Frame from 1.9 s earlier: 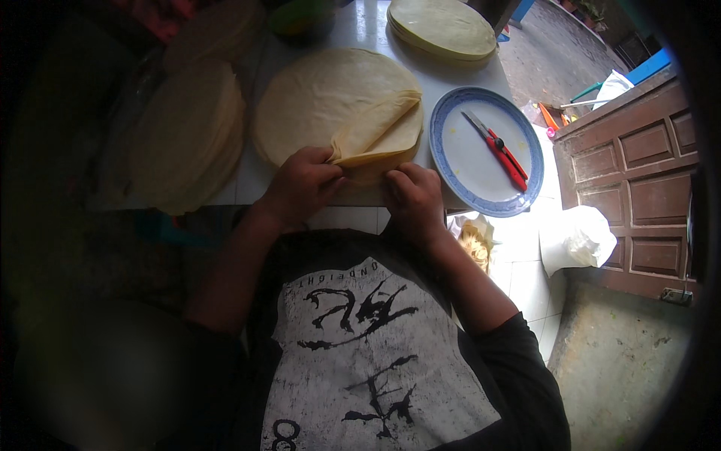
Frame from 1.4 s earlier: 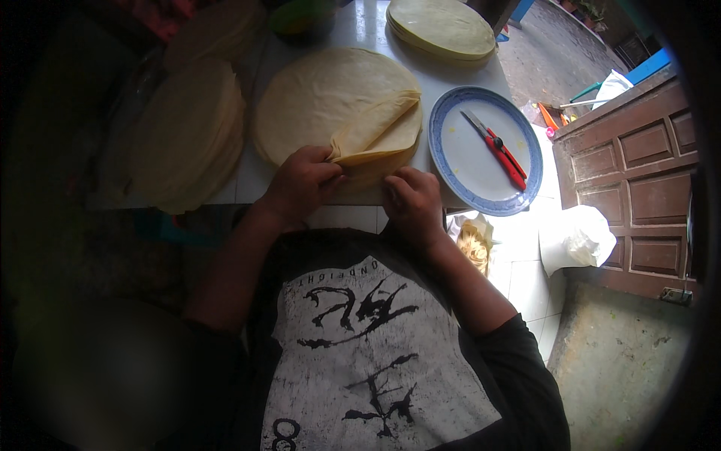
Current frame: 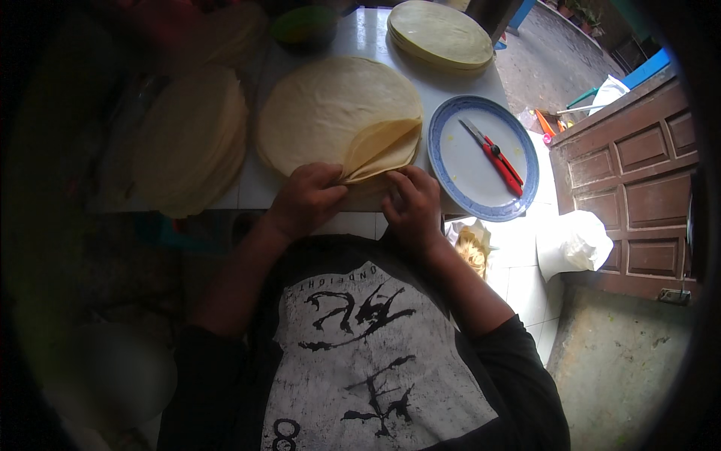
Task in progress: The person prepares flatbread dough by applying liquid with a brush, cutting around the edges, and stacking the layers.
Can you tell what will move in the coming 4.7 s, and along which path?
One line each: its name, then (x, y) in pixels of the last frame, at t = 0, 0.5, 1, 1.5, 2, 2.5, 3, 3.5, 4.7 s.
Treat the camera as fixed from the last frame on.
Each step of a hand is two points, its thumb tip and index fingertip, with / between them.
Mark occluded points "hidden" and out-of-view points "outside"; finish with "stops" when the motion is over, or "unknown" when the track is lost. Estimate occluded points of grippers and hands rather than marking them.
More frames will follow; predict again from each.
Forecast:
thin round dough sheet: (337, 114) (340, 114) (340, 113) (339, 106) (340, 115) (340, 114) (342, 116) (339, 119) (324, 84)
left hand: (342, 198)/(340, 192) (343, 194)/(345, 184) (344, 190)/(344, 181) (338, 167)/(337, 159) (344, 199)/(342, 184) (345, 190)/(344, 180) (344, 197)/(340, 187) (338, 194)/(337, 186) (272, 112)/(276, 103)
right hand: (388, 198)/(391, 173) (388, 196)/(391, 169) (388, 198)/(391, 171) (388, 202)/(388, 180) (388, 202)/(391, 181) (389, 202)/(394, 179) (390, 201)/(394, 180) (386, 184)/(391, 169) (372, 52)/(372, 49)

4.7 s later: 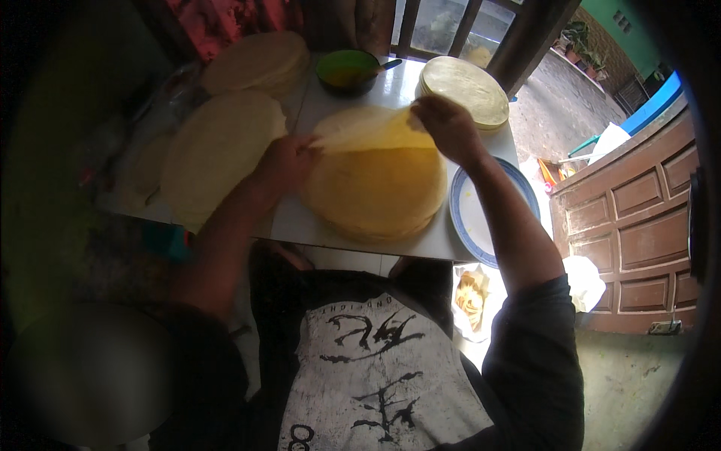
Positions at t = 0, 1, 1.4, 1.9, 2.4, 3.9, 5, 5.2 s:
thin round dough sheet: (363, 132) (211, 168) (230, 154) stops
thin round dough sheet: (374, 186) (374, 186) (374, 186) (374, 186) (372, 170) stops
left hand: (316, 151)/(318, 143) (108, 186)/(114, 172) (146, 111)/(146, 108) (286, 279)/(283, 261) (363, 237)/(364, 226) (372, 235)/(379, 217) (371, 228)/(381, 216) (371, 228)/(381, 216)
right hand: (414, 111)/(413, 107) (260, 29)/(271, 32) (281, 34)/(280, 24) (441, 188)/(444, 176) (409, 237)/(409, 230) (403, 221)/(407, 220) (405, 228)/(406, 220) (406, 230)/(406, 221)

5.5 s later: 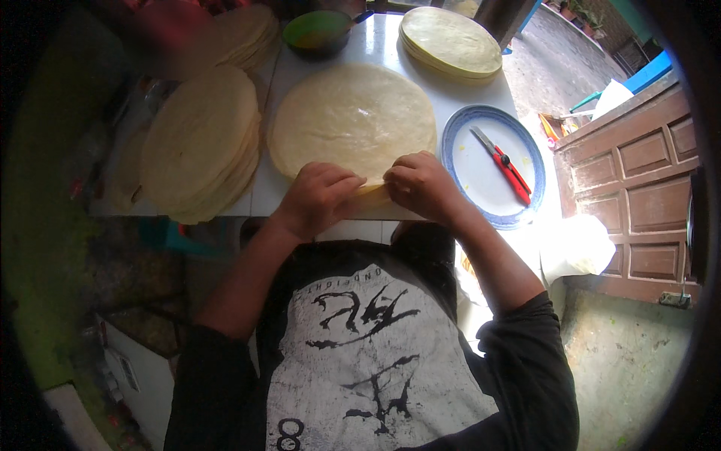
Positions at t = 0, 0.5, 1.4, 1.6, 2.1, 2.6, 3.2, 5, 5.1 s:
thin round dough sheet: (354, 126) (352, 127) (354, 127) (353, 126) (354, 121) (358, 119) (366, 18) (492, 168) (492, 168)
left hand: (358, 207)/(363, 182) (357, 205)/(363, 179) (355, 203)/(365, 180) (358, 204)/(365, 180) (347, 190)/(348, 178) (314, 162)/(320, 150) outside (338, 208)/(341, 193) (339, 207)/(341, 194)
right hand: (391, 188)/(395, 184) (391, 190)/(395, 186) (390, 193)/(392, 187) (389, 190)/(391, 185) (386, 168)/(387, 167) (391, 159)/(390, 152) (441, 9)/(441, 1) (390, 197)/(388, 188) (385, 193)/(388, 189)

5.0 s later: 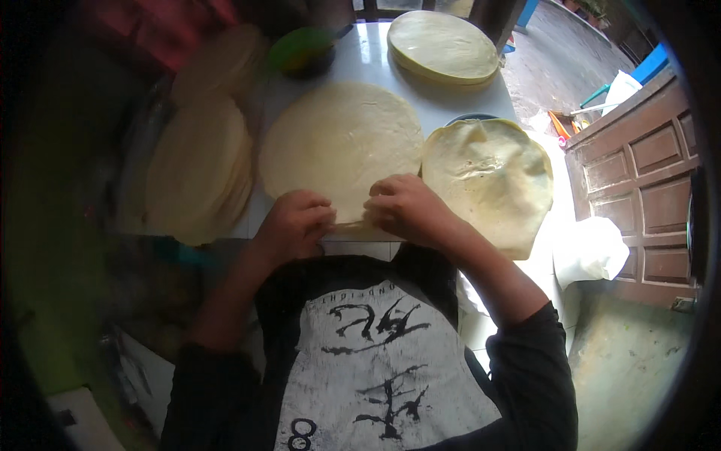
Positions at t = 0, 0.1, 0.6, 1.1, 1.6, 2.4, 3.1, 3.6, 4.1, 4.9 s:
thin round dough sheet: (341, 152) (337, 155) (324, 156) (323, 159) (324, 158) (321, 154) (323, 155) (325, 155) (325, 155) (322, 147)
left hand: (329, 232)/(330, 217) (329, 231)/(329, 218) (327, 218)/(329, 208) (330, 232)/(337, 217) (337, 225)/(344, 212) (334, 225)/(345, 200) (333, 218)/(345, 197) (331, 218)/(346, 199) (333, 222)/(343, 200) (334, 202)/(344, 175)
right hand: (379, 220)/(376, 211) (373, 216)/(376, 211) (376, 209)/(373, 204) (377, 221)/(374, 214) (374, 217)/(374, 209) (371, 196)/(368, 188) (374, 214)/(371, 205) (375, 218)/(367, 207) (365, 218)/(365, 209) (374, 202)/(354, 180)

